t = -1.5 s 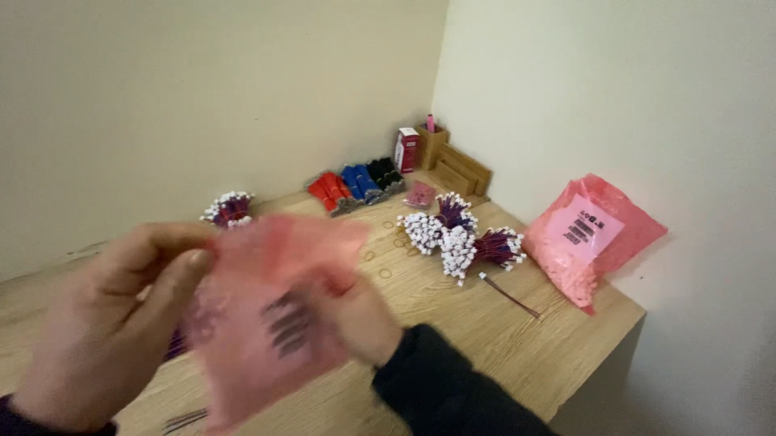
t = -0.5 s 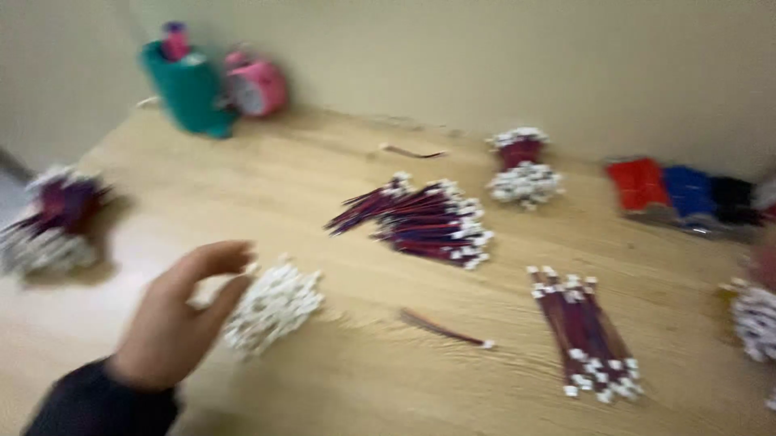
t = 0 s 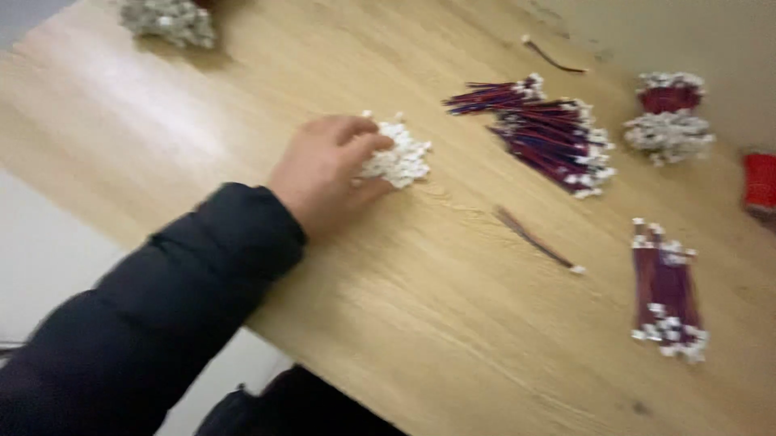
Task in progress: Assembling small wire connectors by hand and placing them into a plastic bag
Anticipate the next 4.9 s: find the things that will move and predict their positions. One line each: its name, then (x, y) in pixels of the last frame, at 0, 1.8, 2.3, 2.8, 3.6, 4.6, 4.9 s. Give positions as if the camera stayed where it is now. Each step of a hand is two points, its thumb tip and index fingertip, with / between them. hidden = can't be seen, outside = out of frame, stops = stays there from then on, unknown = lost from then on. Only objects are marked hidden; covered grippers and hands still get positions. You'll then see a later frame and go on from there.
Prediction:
red and blue wire with white connector: (537, 241) (553, 239) (537, 258) (530, 242) (495, 228) stops
left hand: (395, 178)/(395, 143) (571, 237)/(561, 230) (532, 260)/(530, 262) (481, 222)/(469, 233) (485, 217)/(484, 224) (491, 215)/(486, 223) (500, 216)/(498, 217)

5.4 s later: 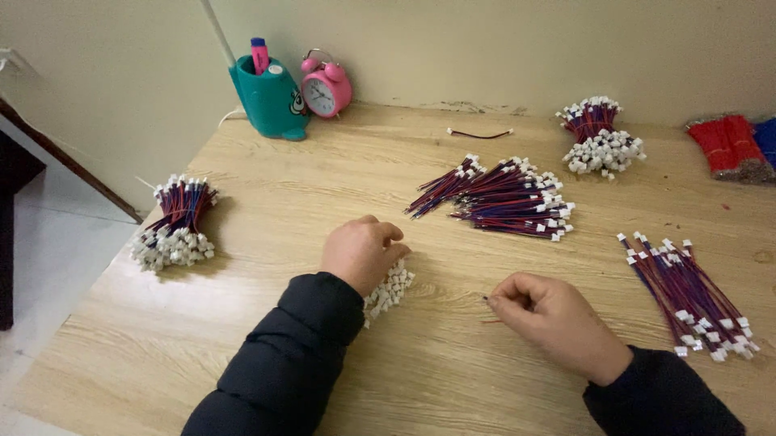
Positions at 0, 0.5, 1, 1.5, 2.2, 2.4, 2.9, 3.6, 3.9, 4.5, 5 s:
left hand: (406, 245)/(397, 239) (411, 246)/(407, 252) (470, 293)/(472, 289) (481, 301)/(487, 295) (469, 294)/(479, 292) (470, 296)/(480, 294) (475, 298)/(483, 298) (478, 302)/(485, 308) (467, 292)/(476, 294) stops

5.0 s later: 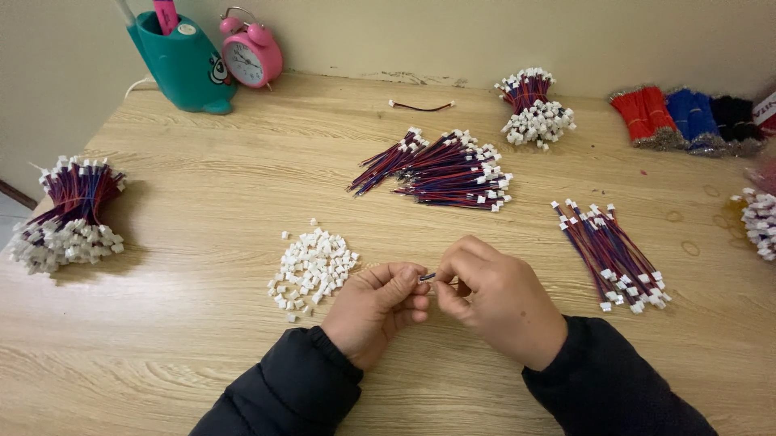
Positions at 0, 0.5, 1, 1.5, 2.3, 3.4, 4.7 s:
red and blue wire with white connector: (430, 279) (428, 278) (439, 271) (425, 278) (448, 313) stops
red and blue wire with white connector: hidden hidden hidden hidden (446, 201) (453, 212) (448, 267)
left hand: (414, 273)/(424, 274) (416, 276)/(426, 282) (409, 267)/(417, 269) (418, 276)/(426, 281) (415, 276)/(419, 280) (405, 267)/(408, 246) (413, 274)/(417, 281)
right hand: (441, 283)/(448, 287) (432, 282)/(438, 286) (437, 281)/(438, 270) (430, 284)/(435, 290) (478, 201)/(481, 201) (492, 220)/(490, 210) (472, 261)/(469, 228)

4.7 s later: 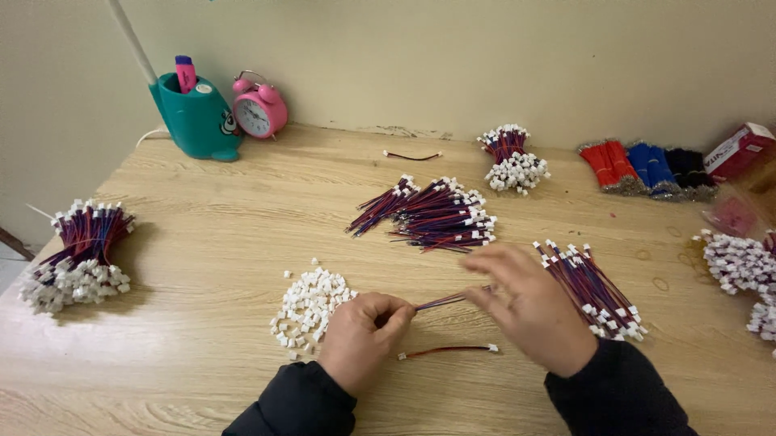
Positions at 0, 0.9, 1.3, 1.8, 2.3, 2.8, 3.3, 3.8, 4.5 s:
red and blue wire with white connector: (441, 302) (419, 302) (419, 302) (432, 303) (426, 311) (430, 309) (425, 315) stops
left hand: (408, 309)/(413, 316) (407, 303)/(409, 312) (405, 303)/(406, 303) (341, 270)/(341, 263) (324, 259)/(318, 250) (375, 284)/(377, 280) (406, 317)/(404, 304) (410, 316)/(410, 319) (401, 315)/(407, 305)
right hand: (463, 295)/(459, 265) (426, 304)/(433, 311) (425, 305)/(423, 297) (434, 302)/(436, 312) (426, 309)/(431, 317) (434, 309)/(433, 313) (432, 317)/(439, 323) (428, 320)/(434, 326) (424, 317)/(432, 323)

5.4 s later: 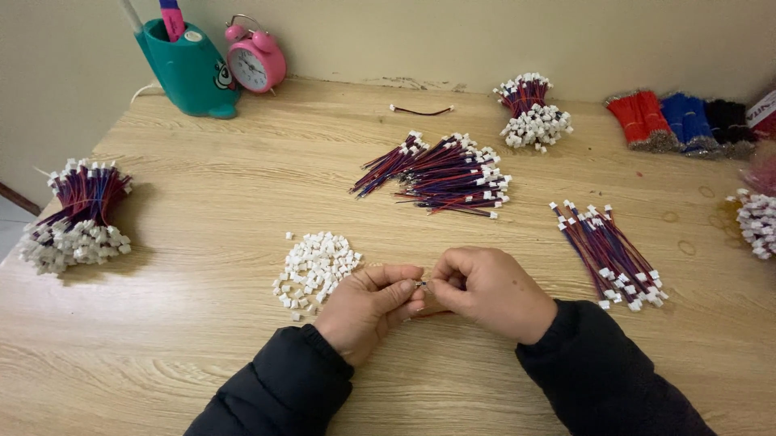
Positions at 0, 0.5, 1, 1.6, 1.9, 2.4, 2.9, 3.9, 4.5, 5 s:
red and blue wire with white connector: (427, 285) (425, 287) (422, 289) (416, 285) (419, 280) stops
left hand: (411, 287)/(416, 274) (411, 287)/(419, 275) (412, 287)/(413, 281) (411, 284)/(409, 264) (407, 280)/(406, 262) stops
right hand: (437, 288)/(441, 292) (439, 290)/(443, 294) (435, 292)/(437, 296) (426, 286)/(426, 289) (428, 281)/(424, 281) (423, 278)/(421, 278) (428, 280)/(433, 282) (429, 274)/(437, 280) (424, 277)/(430, 283) (421, 280)/(432, 286)

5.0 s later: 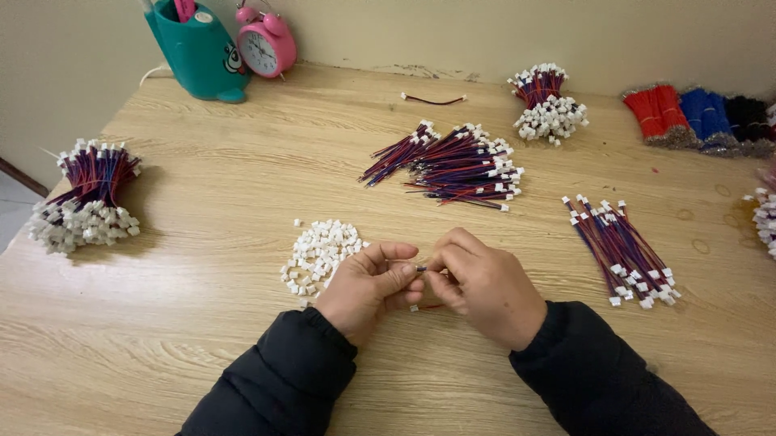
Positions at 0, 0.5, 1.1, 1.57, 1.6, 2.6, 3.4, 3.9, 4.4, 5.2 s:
red and blue wire with white connector: (423, 269) (420, 268) (419, 269) (455, 281) (456, 282) (450, 298) stops
red and blue wire with white connector: (475, 203) (475, 203) (475, 203) (475, 203) (475, 203) (463, 198) (463, 256) (420, 256) (423, 255) (435, 247)
left hand: (413, 268)/(414, 254) (411, 266)/(411, 253) (411, 267)/(410, 254) (414, 279)/(425, 272) (415, 278)/(426, 272) (422, 244)/(413, 196) (415, 267)/(416, 274) (410, 250)/(417, 246) (413, 255)/(414, 257) (347, 219)/(340, 201)
right hand: (430, 271)/(442, 278) (428, 271)/(435, 275) (425, 273)/(430, 274) (518, 219)/(517, 218) (515, 219)/(515, 217) (515, 202)/(508, 195) (506, 252)/(501, 227) (433, 256)/(435, 261) (437, 250)/(434, 259) (437, 251)/(440, 259)

